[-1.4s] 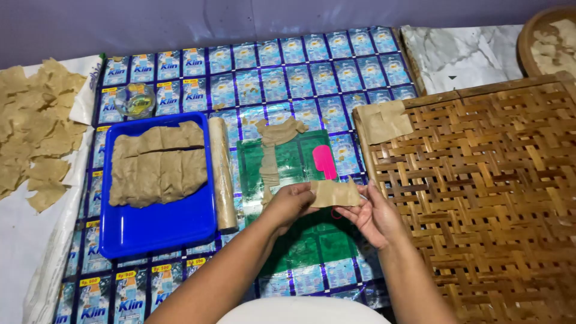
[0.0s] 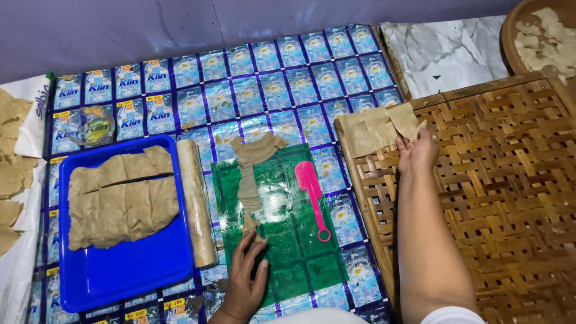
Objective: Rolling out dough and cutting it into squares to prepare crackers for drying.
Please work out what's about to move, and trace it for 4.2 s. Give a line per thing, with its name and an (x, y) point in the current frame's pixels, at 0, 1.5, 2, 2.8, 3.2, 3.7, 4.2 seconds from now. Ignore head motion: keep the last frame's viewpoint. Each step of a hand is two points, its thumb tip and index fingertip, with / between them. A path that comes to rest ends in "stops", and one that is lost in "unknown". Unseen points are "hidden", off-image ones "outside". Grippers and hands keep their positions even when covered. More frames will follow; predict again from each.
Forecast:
pink plastic spatula: (313, 196) (313, 196) (311, 192) (279, 179) (303, 157) (295, 137) (286, 167)
worked piece of dough: (256, 153) (256, 153) (256, 153) (260, 151) (258, 149) (262, 153) (267, 168)
left hand: (264, 261)/(264, 241) (259, 258)/(261, 240) (246, 253)/(247, 234) (243, 245)/(237, 223) (237, 171)/(229, 150) (245, 154)/(240, 147) (250, 181)/(254, 161)
right hand: (427, 125)/(424, 123) (420, 146)/(428, 139) (324, 215)/(324, 197) (289, 186)/(280, 175) (315, 162)/(313, 163) (309, 142)/(306, 136) (310, 185)/(291, 164)

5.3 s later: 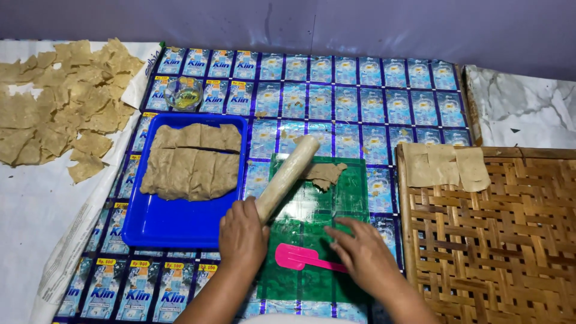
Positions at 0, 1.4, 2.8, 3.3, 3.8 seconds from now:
wooden rolling pin: (284, 182) (320, 180) (319, 187) (321, 173) (318, 196)
worked piece of dough: (323, 175) (321, 181) (320, 186) (320, 193) (319, 183)
left hand: (266, 229)/(252, 194) (302, 171)/(296, 146) (298, 179)/(291, 157) (296, 150)/(289, 125) (291, 202)/(290, 178)
right hand: (334, 250)/(328, 230) (344, 173)/(358, 149) (341, 181)/(358, 159) (343, 146)/(356, 124) (340, 203)/(356, 175)

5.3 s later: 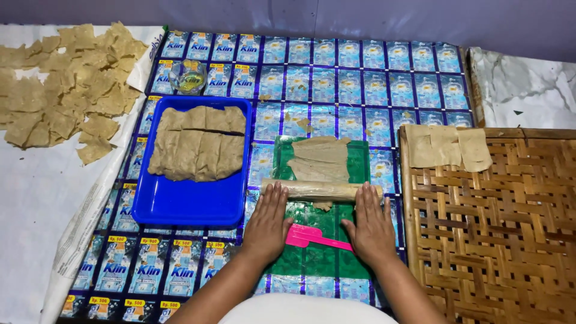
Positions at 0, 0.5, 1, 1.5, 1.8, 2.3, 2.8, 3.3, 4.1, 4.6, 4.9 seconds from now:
wooden rolling pin: (320, 191) (319, 157) (318, 175) (315, 173) (319, 153) (317, 150) (317, 188) (319, 153) (315, 183) (316, 187) (316, 165)
left hand: (292, 218)/(283, 187) (300, 141)/(288, 118) (288, 184)/(287, 157) (297, 184)/(285, 155) (303, 136)/(289, 113) (294, 117)/(286, 100) (297, 197)/(290, 170) (302, 116)/(289, 94) (292, 190)/(286, 164) (292, 204)/(284, 174) (295, 154)/(285, 127)
right hand: (343, 221)/(360, 188) (343, 139)/(358, 121) (342, 183)/(353, 156) (335, 183)/(350, 154) (340, 136)/(350, 117) (339, 169)/(343, 146) (333, 205)/(345, 174) (335, 122)/(345, 101) (334, 191)/(351, 161) (340, 212)/(352, 182) (336, 160)/(354, 134)

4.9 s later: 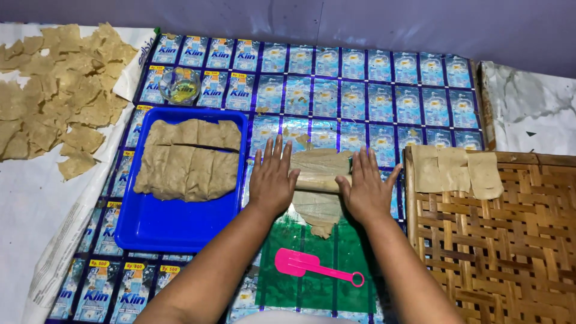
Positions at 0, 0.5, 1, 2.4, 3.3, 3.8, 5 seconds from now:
pink plastic spatula: (317, 268) (317, 268) (317, 268) (323, 272) (373, 220) (348, 217) (385, 171)
wooden rolling pin: (318, 183) (321, 160) (319, 187) (274, 174) (261, 183) stops
left hand: (297, 171)/(287, 143) (297, 123)/(283, 96) (292, 178)/(287, 153) (273, 206)/(254, 186) (268, 234)/(266, 211) stops
right hand: (339, 177)/(358, 151) (342, 127)/(359, 103) (337, 187)/(356, 158) (331, 273)/(320, 254) (371, 218)/(368, 211) (345, 212)/(344, 208) (382, 169)/(378, 167)

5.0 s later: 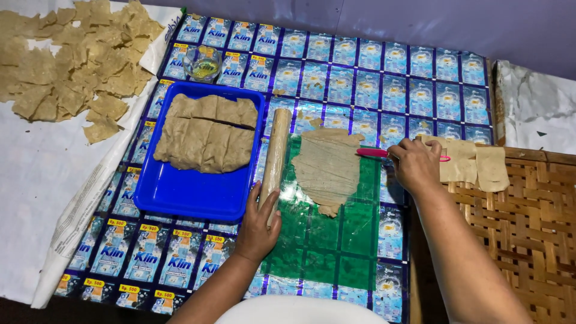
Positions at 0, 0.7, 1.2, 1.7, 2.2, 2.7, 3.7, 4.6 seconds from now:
pink plastic spatula: (399, 155) (364, 150) (345, 147) (364, 225) (306, 231) (396, 198) (365, 135) (369, 232)
left hand: (277, 213)/(277, 189) (276, 214)/(276, 190) (277, 214)/(277, 190) (276, 213)/(276, 189) (288, 222)/(287, 199) (283, 220)/(278, 195) stops
right hand: (395, 157)/(390, 155) (357, 153)/(358, 150) (336, 151)/(338, 147) (362, 217)/(367, 219) (306, 238)/(311, 236) (390, 193)/(388, 179) (360, 131)/(360, 131) (366, 222)/(371, 229)

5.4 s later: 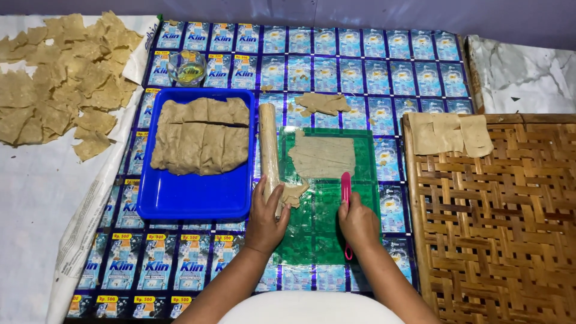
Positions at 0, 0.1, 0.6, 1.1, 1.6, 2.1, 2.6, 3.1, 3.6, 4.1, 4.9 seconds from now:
pink plastic spatula: (347, 212) (346, 211) (346, 193) (346, 172) (334, 197) (322, 212) (320, 197) (320, 172) (361, 183) (370, 175) (360, 153)
left hand: (288, 206)/(283, 184) (288, 205)/(283, 183) (289, 205)/(282, 183) (288, 205)/(282, 182) (289, 205)/(282, 183) (289, 207)/(283, 185) (289, 206)/(282, 183) (289, 205)/(282, 182) (287, 205)/(281, 183) (286, 206)/(280, 184) (300, 194)/(296, 176)
right hand: (344, 201)/(351, 199) (343, 200)/(351, 198) (344, 183)/(351, 182) (343, 162)/(350, 161) (331, 188)/(338, 187) (318, 201)/(325, 201) (317, 186)/(324, 184) (317, 161)/(324, 160) (355, 184)/(361, 181) (366, 176)/(360, 160) (355, 147)/(359, 150)

